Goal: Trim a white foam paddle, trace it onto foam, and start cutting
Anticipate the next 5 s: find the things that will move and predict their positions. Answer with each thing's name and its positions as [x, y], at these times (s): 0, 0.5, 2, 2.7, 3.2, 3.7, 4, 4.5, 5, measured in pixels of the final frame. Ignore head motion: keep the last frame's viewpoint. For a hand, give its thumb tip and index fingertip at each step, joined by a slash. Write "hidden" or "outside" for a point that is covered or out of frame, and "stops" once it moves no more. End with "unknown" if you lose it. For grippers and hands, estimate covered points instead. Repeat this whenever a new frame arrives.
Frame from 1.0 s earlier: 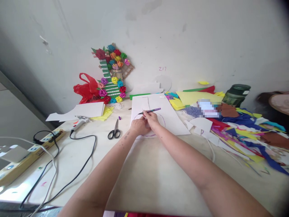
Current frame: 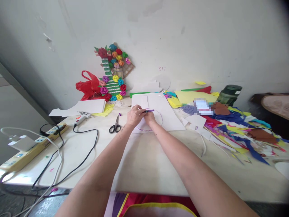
purple marker pen: [146, 112] [123, 103] [126, 112] [128, 114] [127, 115] [127, 115] [127, 116] [125, 116] [139, 120]
left hand: [145, 113]/[146, 111] [126, 103]/[124, 105] [129, 111]/[127, 111] [130, 113]/[129, 114] [129, 114]/[128, 116] [129, 116]/[128, 117] [130, 117]/[128, 117] [130, 117]/[127, 118] [144, 121]/[141, 121]

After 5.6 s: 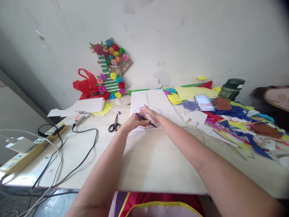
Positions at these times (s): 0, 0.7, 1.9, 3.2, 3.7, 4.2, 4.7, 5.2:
purple marker pen: [146, 120] [147, 130] [145, 130] [130, 128] [127, 126] [124, 123] [123, 120] [118, 114]
left hand: [150, 122]/[148, 121] [151, 133]/[154, 130] [147, 134]/[150, 131] [134, 131]/[136, 129] [130, 130]/[132, 127] [126, 126]/[128, 124] [124, 122]/[126, 120] [121, 115]/[122, 113]

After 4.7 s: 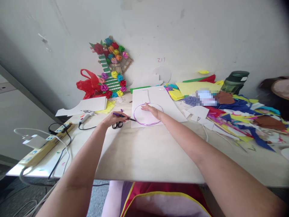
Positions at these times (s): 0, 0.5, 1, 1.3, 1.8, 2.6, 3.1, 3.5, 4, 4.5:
purple marker pen: [125, 117] [120, 111] [135, 105] [141, 103] [149, 100] [157, 92] [156, 90] [154, 89] stops
left hand: [126, 119]/[128, 117] [123, 112]/[124, 111] [139, 105]/[137, 106] [144, 104]/[141, 106] [142, 102]/[143, 101] [149, 110]/[148, 107] [149, 110]/[151, 110] [150, 110]/[151, 109] stops
right hand: [146, 103]/[140, 107] [146, 103]/[140, 107] [143, 109]/[142, 104] [144, 109]/[142, 107] [147, 105]/[146, 106] [152, 93]/[152, 93] [152, 89]/[152, 90] [152, 88]/[151, 89] stops

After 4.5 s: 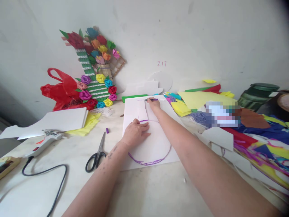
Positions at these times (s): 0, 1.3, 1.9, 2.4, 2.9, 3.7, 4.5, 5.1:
purple marker pen: [151, 100] [153, 107] [156, 115] [157, 115] [146, 101] [136, 96] [132, 98] [128, 107]
right hand: [149, 99]/[147, 101] [150, 107]/[148, 108] [152, 115]/[150, 116] [154, 115]/[153, 119] [143, 101]/[142, 102] [134, 98]/[136, 97] [130, 101]/[133, 99] [128, 111]/[131, 109]

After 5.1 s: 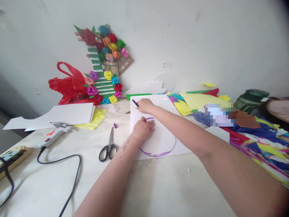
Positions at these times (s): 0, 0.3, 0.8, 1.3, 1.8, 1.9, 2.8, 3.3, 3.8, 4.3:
purple marker pen: [136, 104] [134, 108] [147, 98] [152, 90] [149, 90] [150, 90] [141, 91] [148, 90] [149, 89] [153, 92]
right hand: [136, 108]/[138, 107] [135, 112]/[137, 111] [144, 99]/[145, 101] [151, 88]/[149, 92] [149, 88]/[147, 90] [149, 87]/[148, 90] [140, 90]/[142, 90] [146, 87]/[146, 89] [148, 88]/[148, 89] [152, 90]/[152, 91]

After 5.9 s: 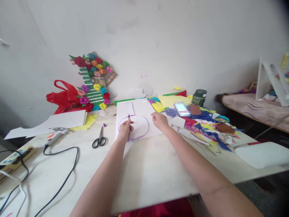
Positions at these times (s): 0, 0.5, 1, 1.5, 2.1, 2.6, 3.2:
purple marker pen: [129, 122] [111, 121] [106, 122] [101, 123] [126, 127] stops
small purple marker cap: [105, 125] [105, 125] [105, 125] [107, 120] [134, 119] [131, 121] [128, 126]
left hand: [131, 118]/[133, 123] [112, 118]/[115, 121] unknown
right hand: [154, 118]/[150, 116] [129, 124]/[129, 125] [104, 126]/[105, 125] [107, 123]/[107, 121] [135, 116]/[135, 116] [131, 119]/[131, 118] [127, 123]/[128, 123]

